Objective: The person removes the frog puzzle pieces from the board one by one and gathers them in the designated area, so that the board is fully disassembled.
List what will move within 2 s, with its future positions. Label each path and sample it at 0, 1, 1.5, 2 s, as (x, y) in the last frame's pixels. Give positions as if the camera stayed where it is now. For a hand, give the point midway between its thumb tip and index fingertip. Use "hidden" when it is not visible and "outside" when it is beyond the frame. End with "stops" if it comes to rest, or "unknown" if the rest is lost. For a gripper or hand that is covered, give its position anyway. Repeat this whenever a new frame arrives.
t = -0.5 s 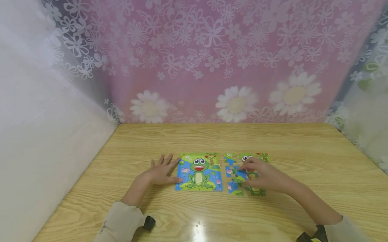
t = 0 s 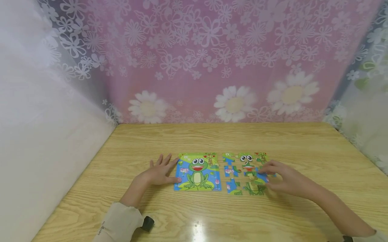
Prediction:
blue and green jigsaw piece: (262, 175) (275, 187) stops
right hand: (264, 179) (279, 189) stops

